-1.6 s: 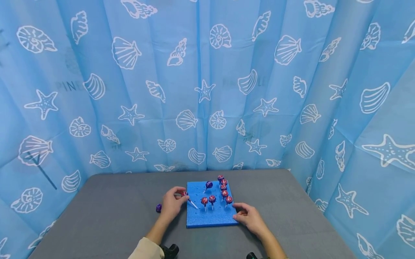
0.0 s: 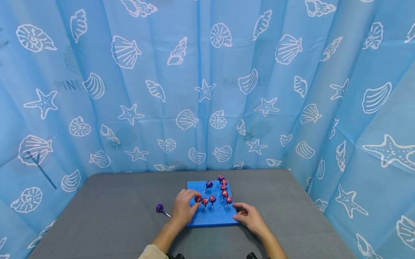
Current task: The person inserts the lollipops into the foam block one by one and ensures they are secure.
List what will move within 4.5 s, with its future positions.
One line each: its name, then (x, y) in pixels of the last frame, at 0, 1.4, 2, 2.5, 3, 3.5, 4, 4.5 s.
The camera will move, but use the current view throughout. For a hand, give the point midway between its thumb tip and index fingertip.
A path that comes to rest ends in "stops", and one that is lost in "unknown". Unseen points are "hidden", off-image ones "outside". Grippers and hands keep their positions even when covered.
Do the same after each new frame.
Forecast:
purple wrapped lollipop: (160, 209) (160, 209) hidden hidden (156, 209) (158, 210) (163, 200) (173, 195)
left hand: (206, 200) (192, 204) (179, 208) (173, 207) (167, 206) (165, 208) (169, 199) (177, 193)

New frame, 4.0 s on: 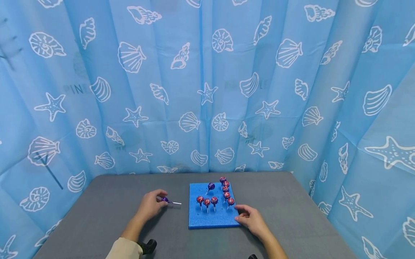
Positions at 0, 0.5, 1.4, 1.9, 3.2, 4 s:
purple wrapped lollipop: (165, 200) (175, 195) (185, 194) (190, 191) (197, 191) (197, 190)
left hand: (171, 200) (180, 194) (191, 193) (197, 190) stops

